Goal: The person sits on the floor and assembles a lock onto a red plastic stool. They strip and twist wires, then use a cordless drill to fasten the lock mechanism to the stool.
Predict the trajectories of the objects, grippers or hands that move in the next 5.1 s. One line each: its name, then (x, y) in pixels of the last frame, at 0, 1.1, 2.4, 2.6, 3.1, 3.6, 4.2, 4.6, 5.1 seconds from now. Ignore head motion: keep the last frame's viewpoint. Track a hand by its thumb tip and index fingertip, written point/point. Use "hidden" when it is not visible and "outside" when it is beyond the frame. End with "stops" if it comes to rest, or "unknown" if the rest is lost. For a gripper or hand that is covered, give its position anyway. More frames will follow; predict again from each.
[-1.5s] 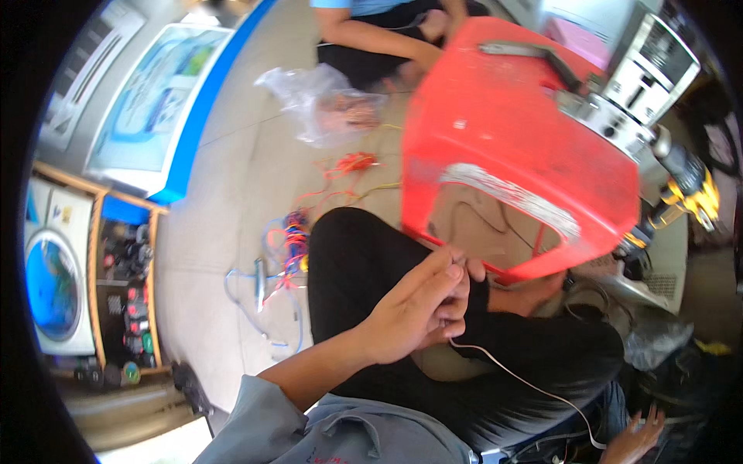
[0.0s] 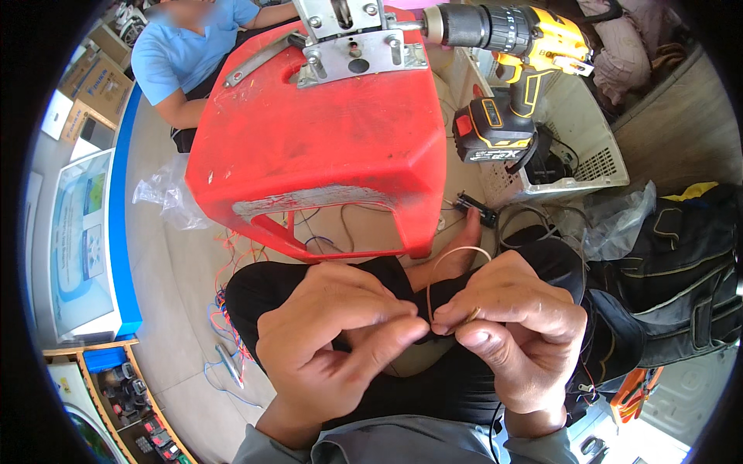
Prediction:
thin brown insulated wire: (439, 264) (433, 304) (438, 316) (439, 315) (446, 323) (449, 325) (439, 324) (434, 322) (428, 303)
left hand: (408, 308)/(399, 286) (448, 339)/(438, 324) (460, 382)/(458, 356) (466, 383)/(463, 358) (470, 396)/(463, 371) (467, 398)/(468, 375) (444, 368)/(453, 353) (443, 360)/(441, 341) (442, 365)/(439, 355)
right hand: (448, 348)/(451, 316) (473, 317)/(479, 305) (447, 372)/(488, 363) (450, 374)/(486, 363) (445, 380)/(480, 372) (448, 384)/(482, 372) (441, 353)/(471, 333) (496, 326)/(521, 322) (442, 379)/(451, 353)

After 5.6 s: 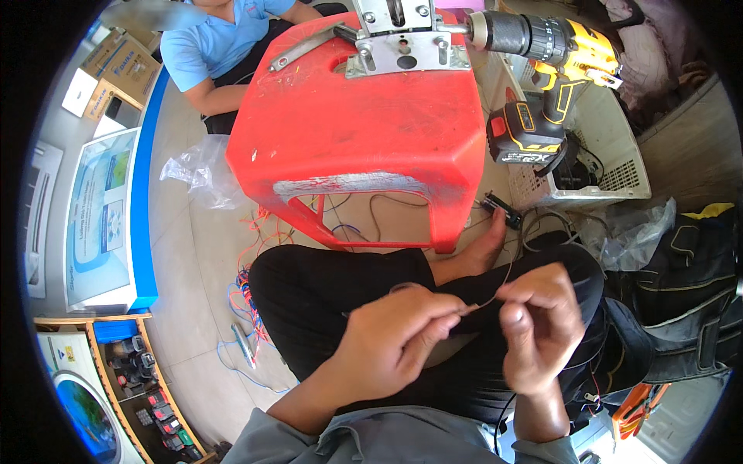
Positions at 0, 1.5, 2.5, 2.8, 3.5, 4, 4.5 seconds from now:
thin brown insulated wire: (488, 302) hidden (524, 341) (533, 340) (506, 270) (507, 274) (485, 293)
left hand: (451, 319)/(456, 309) (478, 322)/(482, 314) (522, 308)/(532, 302) (516, 321)/(514, 310) (456, 304)/(458, 299) (463, 314)/(468, 303) (480, 362)/(436, 335)
right hand: (497, 303)/(509, 293) (642, 372)/(646, 371) (669, 383)/(690, 368) (630, 395)/(661, 360) (483, 355)/(483, 286) (486, 352)/(488, 292) (483, 369)/(474, 323)

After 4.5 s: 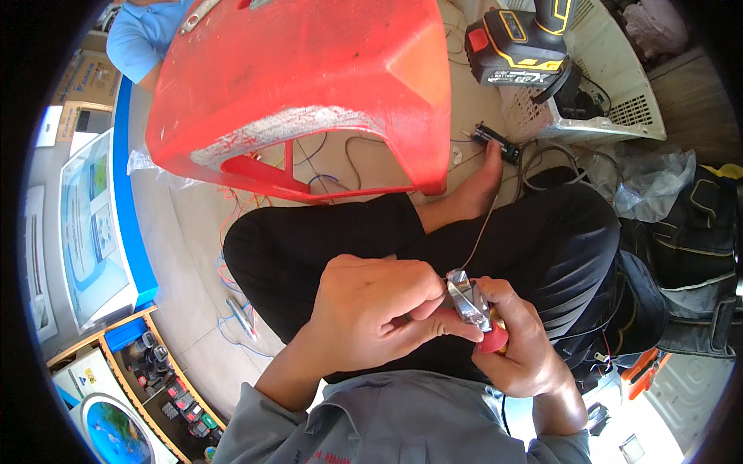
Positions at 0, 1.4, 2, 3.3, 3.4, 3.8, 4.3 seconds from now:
thin brown insulated wire: (472, 253) hidden (533, 280) (478, 261) (478, 260) (463, 273) (471, 274)
left hand: (469, 341)/(409, 314) (518, 266)/(516, 252) (537, 332)/(540, 317) (474, 315)/(474, 299) (473, 316)/(473, 301) (468, 311)/(474, 296) (483, 327)/(480, 311)
right hand: (478, 340)/(462, 289) (649, 366)/(644, 366) (577, 361)/(605, 319) (496, 307)/(504, 305) (498, 310)/(504, 310) (477, 350)/(509, 334) (479, 320)/(504, 314)

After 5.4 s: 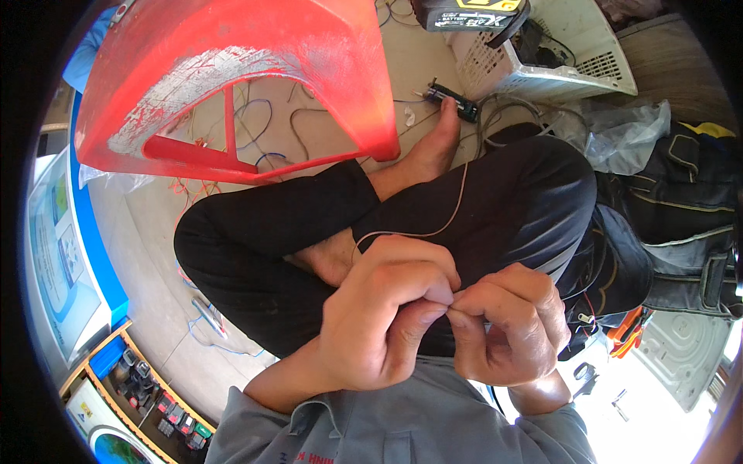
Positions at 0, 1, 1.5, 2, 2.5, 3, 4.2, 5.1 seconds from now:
thin brown insulated wire: (432, 234) (459, 260) (442, 249) (408, 289) (291, 267) (212, 276) (246, 287) (255, 261)
bare copper wire strands: hidden hidden hidden (454, 330) (517, 266) (507, 227) (331, 195) (331, 166)
left hand: (441, 308)/(431, 287) (429, 285)/(414, 337) (431, 270)/(440, 326) (369, 225)/(378, 269) (175, 245)/(197, 267) (124, 266)/(149, 283) (121, 311)/(156, 331) (170, 342)/(198, 362)
right hand: (436, 301)/(462, 290) (436, 303)/(450, 294) (412, 333)/(458, 279) (454, 371)/(493, 356) (666, 246)/(638, 317) (706, 220)/(685, 280) (329, 274)/(359, 239) (318, 222)/(318, 201)

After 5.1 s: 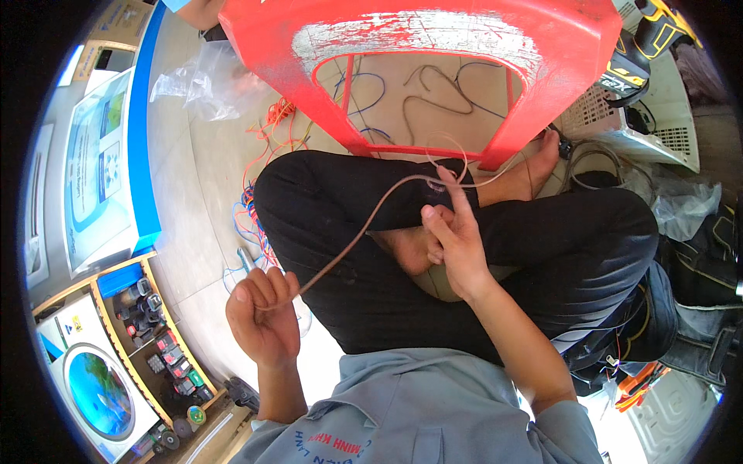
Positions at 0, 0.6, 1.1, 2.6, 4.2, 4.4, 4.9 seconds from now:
thin brown insulated wire: (366, 226) (500, 256) (500, 275) (477, 273) (214, 215) (224, 207) (271, 174)
bare copper wire strands: (455, 160) (482, 205) (533, 226) (613, 268) (728, 267) (721, 284) (421, 272)
left hand: (237, 286)/(260, 317) (409, 284)/(402, 250) (466, 289)/(460, 293) (194, 237)/(209, 253) (202, 215)/(208, 231) (261, 193)/(259, 204) (347, 220)/(338, 217)
right hand: (431, 207)/(430, 188) (486, 267)/(468, 282) (537, 261)/(518, 289) (733, 256)/(726, 259) unknown

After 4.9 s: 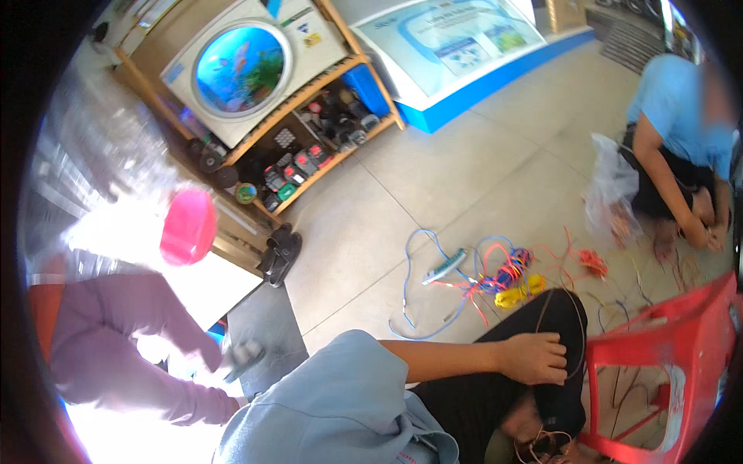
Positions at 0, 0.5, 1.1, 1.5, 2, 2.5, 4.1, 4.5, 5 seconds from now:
thin brown insulated wire: (575, 307) (551, 303) (570, 452) (583, 441) (564, 436) outside (552, 447) (547, 452) (553, 451)
bare copper wire strands: (543, 444) (585, 415) outside (588, 462) (566, 417) (580, 316) hidden hidden hidden
left hand: (555, 379)/(556, 372) (560, 372)/(561, 365) (517, 448)/(523, 446) outside/(554, 456) (579, 409)/(582, 429) (594, 276)/(593, 301) (657, 274)/(653, 278) (607, 320)/(610, 314) (607, 322)/(615, 309)
right hand: (570, 463)/(565, 453) (596, 438)/(595, 428) outside outside (551, 445)/(583, 436) outside outside outside/(560, 463) outside/(559, 463)

